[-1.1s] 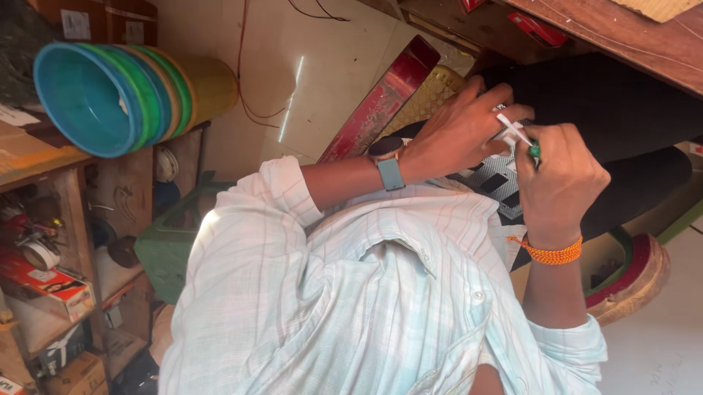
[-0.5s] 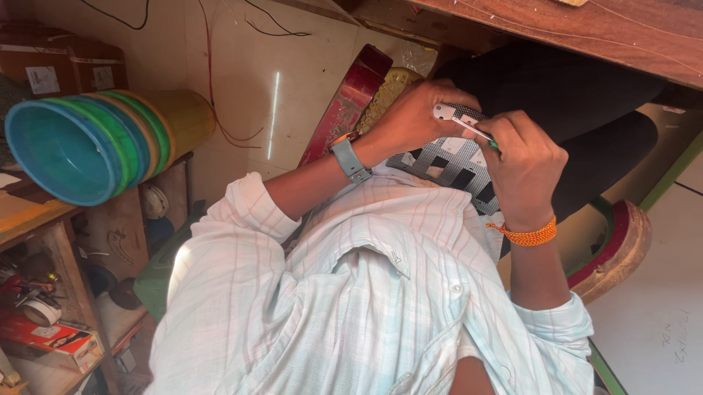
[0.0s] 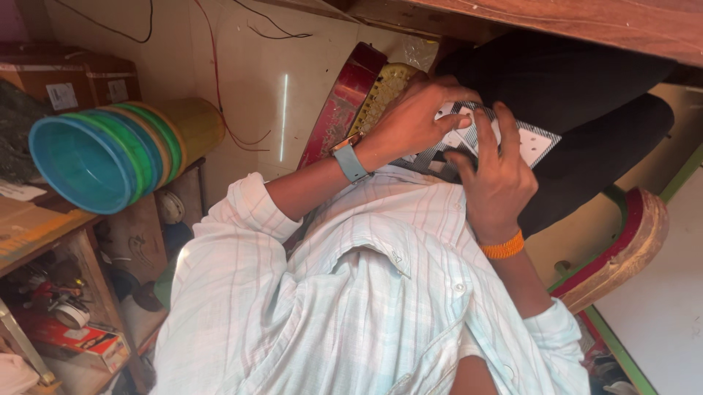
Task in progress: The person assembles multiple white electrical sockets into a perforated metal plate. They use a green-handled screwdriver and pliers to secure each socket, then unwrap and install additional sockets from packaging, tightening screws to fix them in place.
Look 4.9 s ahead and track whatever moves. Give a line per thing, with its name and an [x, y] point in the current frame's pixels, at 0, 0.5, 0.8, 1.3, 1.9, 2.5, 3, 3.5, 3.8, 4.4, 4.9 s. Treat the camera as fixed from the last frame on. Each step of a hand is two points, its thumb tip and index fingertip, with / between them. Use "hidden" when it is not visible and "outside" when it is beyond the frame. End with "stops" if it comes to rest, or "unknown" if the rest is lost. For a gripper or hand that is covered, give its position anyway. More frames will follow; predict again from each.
perforated switch plate with white sockets: [483, 148] [485, 149] [482, 148] [482, 151] [473, 163] [443, 118] [451, 122] [467, 117] [475, 96] [491, 82] [482, 68]
green-handled screwdriver: [488, 150] [497, 160] [481, 139] [585, 168] [547, 189] outside outside outside outside [692, 7] [617, 136]
small metal screw: hidden hidden hidden hidden hidden outside outside outside outside [674, 67] [612, 110]
left hand: [469, 121]/[478, 101] [473, 120]/[478, 100] [459, 122]/[477, 97] [459, 120]/[471, 103] [458, 126]/[471, 114] [479, 119]/[537, 97] [490, 130]/[528, 119] [498, 135]/[503, 139] [509, 123]/[518, 128] [520, 116]/[533, 122] [532, 101]/[543, 111]
right hand: [442, 156]/[478, 112] [453, 145]/[491, 114] [455, 137]/[477, 112] [548, 136]/[592, 122] [515, 184]/[511, 177] outside outside outside outside outside [590, 99]/[609, 92]

